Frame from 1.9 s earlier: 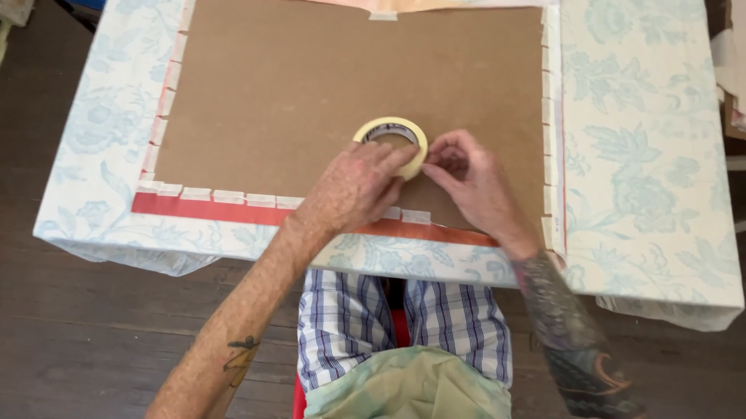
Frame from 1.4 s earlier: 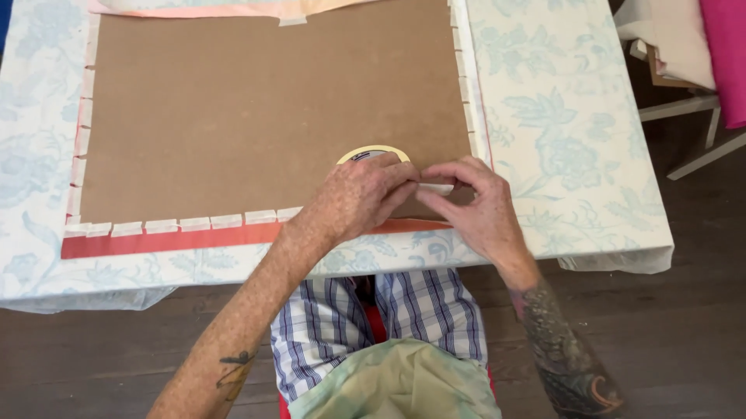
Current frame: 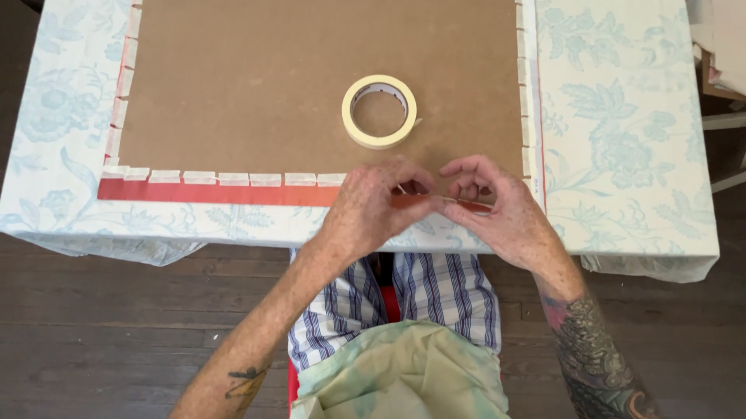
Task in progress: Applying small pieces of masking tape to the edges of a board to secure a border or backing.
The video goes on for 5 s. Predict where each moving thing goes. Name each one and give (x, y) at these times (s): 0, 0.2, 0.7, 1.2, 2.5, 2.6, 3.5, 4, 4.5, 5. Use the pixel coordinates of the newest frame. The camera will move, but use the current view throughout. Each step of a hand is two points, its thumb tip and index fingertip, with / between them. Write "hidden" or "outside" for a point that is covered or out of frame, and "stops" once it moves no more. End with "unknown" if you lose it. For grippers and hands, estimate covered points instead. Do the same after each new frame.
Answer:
small piece of masking tape: (441, 200) (436, 191) (429, 191) (425, 194) (426, 193) (426, 193) (429, 197) (427, 196) stops
red-orange border sheet: (315, 196) (315, 196) (302, 196) (301, 197) (300, 196) (299, 197) (297, 199) (294, 198) (289, 197) (288, 198)
left hand: (436, 208)/(438, 190) (430, 198)/(436, 187) (423, 191)/(427, 184) (422, 194)/(421, 172) (413, 196)/(420, 180) (410, 196)/(420, 185) (416, 197)/(416, 189) (415, 198)/(420, 192) (409, 197)/(413, 193) (412, 197)/(411, 190)
right hand: (436, 211)/(441, 179) (440, 196)/(443, 186) (433, 199)/(440, 172) (429, 196)/(438, 180) (433, 203)/(432, 189) (434, 201)/(434, 194) (436, 202)/(438, 200) (435, 201)/(436, 192) (425, 204)/(434, 201) (427, 199)/(437, 197)

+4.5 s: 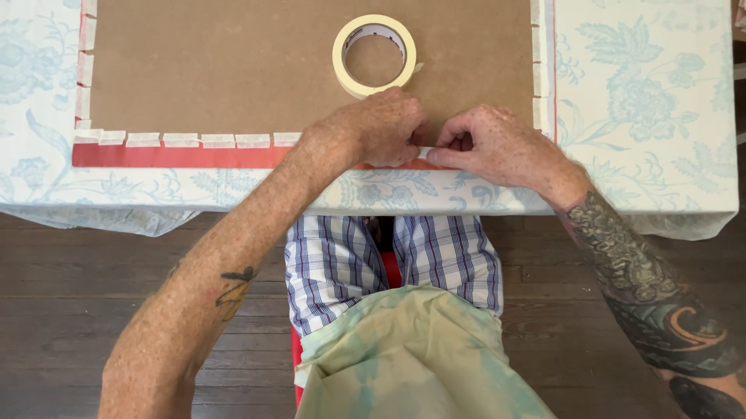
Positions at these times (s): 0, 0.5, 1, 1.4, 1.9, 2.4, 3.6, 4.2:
red-orange border sheet: (280, 156) (280, 157) (278, 162) (274, 164) (272, 163) (361, 158) (322, 146) (322, 146)
left hand: (410, 154)/(415, 150) (413, 154)/(412, 146) (414, 145)/(396, 143) (413, 145)/(397, 140) (406, 141)/(413, 114) (417, 164)/(395, 115) (432, 206)/(411, 160) (426, 199)/(412, 157)
right hand: (428, 159)/(437, 157) (430, 155)/(440, 153) (428, 149)/(448, 158) (428, 149)/(450, 159) (424, 155)/(448, 155) (434, 154)/(466, 150) (422, 142)/(439, 149) (452, 136)/(466, 140)

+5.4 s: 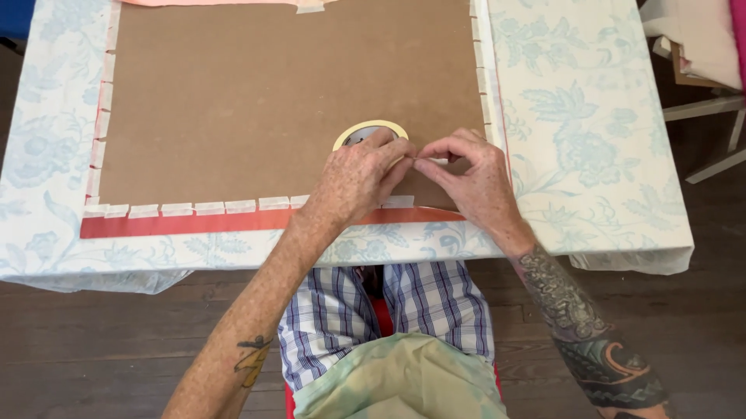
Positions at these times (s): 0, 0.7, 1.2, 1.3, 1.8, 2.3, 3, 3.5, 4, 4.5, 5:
roll of masking tape: (371, 151) (350, 128) stops
small piece of masking tape: hidden (454, 193) (433, 204) (429, 204) (431, 205) (425, 210) (424, 208) (425, 207) (424, 209) (435, 207) (430, 206)
red-orange border sheet: (280, 219) (280, 219) (280, 219) (280, 219) (299, 224) (292, 223) (293, 220) (292, 219) (290, 223) (291, 221) (283, 222)
left hand: (409, 163)/(411, 160) (389, 150)/(400, 108) (428, 212)/(430, 201) (432, 215)/(431, 190) (429, 206)/(432, 191) (421, 208)/(426, 187) (418, 206)/(425, 185) (419, 208)/(426, 189) (410, 211)/(423, 204) (420, 207)/(421, 203) (417, 207)/(415, 203)
right hand: (413, 166)/(419, 157) (447, 209)/(446, 183) (431, 213)/(434, 202) (432, 215)/(435, 201) (437, 206)/(442, 196) (433, 212)/(439, 203) (434, 210)/(438, 202) (434, 212)/(437, 202) (439, 213)/(435, 205) (434, 215)/(440, 209) (437, 212)/(444, 208)

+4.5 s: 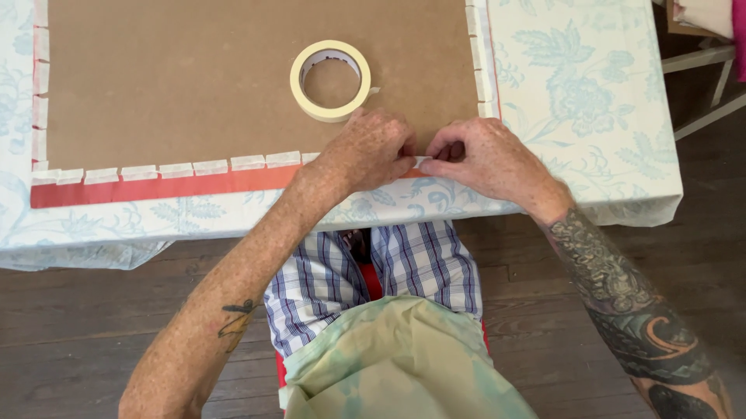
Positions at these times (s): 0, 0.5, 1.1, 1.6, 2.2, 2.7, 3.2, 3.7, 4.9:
red-orange border sheet: (268, 178) (259, 180) (254, 182) (253, 184) (214, 188) (184, 191) (266, 179) stops
left hand: (407, 162)/(408, 158) (404, 163)/(402, 159) (400, 157)/(387, 157) (412, 146)/(398, 152) (403, 167)/(399, 136) (405, 170)/(395, 138) (422, 217)/(402, 172) (423, 219)/(400, 175) (435, 219)/(403, 163)
right hand: (422, 168)/(429, 162) (425, 165)/(433, 161) (420, 163)/(435, 166) (419, 161)/(440, 170) (419, 167)/(435, 161) (424, 167)/(446, 151) (415, 157)/(426, 158) (392, 167)/(413, 168) (431, 146)/(444, 152)

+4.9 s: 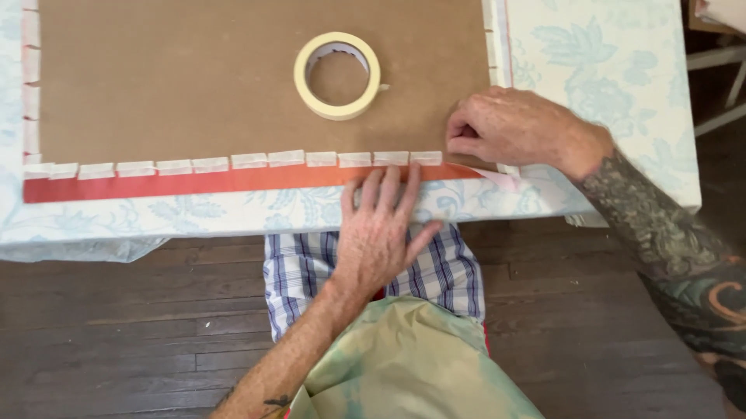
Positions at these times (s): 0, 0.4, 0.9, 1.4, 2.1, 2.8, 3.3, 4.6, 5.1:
small piece of masking tape: hidden hidden hidden hidden hidden hidden hidden (505, 90) (540, 134)
red-orange border sheet: (274, 178) (274, 178) (274, 178) (274, 178) (291, 171) (262, 174) (253, 174) stops
left hand: (445, 222)/(414, 163) (414, 247)/(405, 203) (399, 238)/(361, 174) (450, 229)/(416, 170) (493, 221)/(466, 163) (491, 225)/(474, 167) (350, 114)/(354, 76) (387, 80)/(375, 75) (445, 162)/(451, 139)
right hand: (444, 145)/(457, 151) (446, 135)/(438, 128) (410, 138)/(406, 129) (449, 147)/(444, 132) (486, 156)/(486, 150) (458, 137)/(457, 131) (373, 96)/(376, 71) (504, 101)/(506, 84) (521, 174)/(568, 77)

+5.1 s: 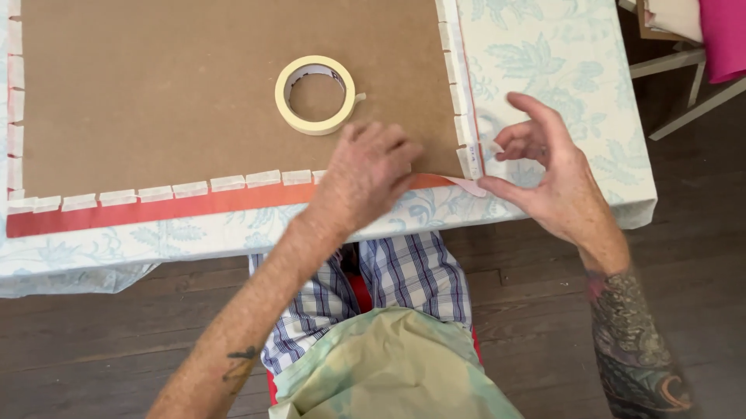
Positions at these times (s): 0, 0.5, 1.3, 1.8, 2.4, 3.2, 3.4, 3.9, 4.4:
small piece of masking tape: (493, 148) (501, 143) (516, 140) (504, 141) (521, 111) (522, 117) (515, 110) (518, 109) (453, 182)
red-orange border sheet: (256, 198) (281, 193) (280, 195) (279, 195) (278, 195) (283, 194) (280, 195) (274, 197) (226, 207)
left hand: (414, 178)/(417, 157) (456, 186)/(454, 189) (469, 181)/(461, 181) (469, 179)/(466, 178) (476, 181)/(484, 172) (490, 178)/(485, 167) (488, 172)/(488, 160) (480, 181)/(487, 173) (471, 157)/(478, 167)
right hand: (481, 185)/(511, 96) (482, 197)/(536, 141) (477, 195)/(554, 143) (484, 184)/(536, 139) (496, 179)/(561, 111) (481, 185)/(559, 110) (480, 178)/(554, 101) (492, 175)/(569, 102) (456, 179)/(454, 175)

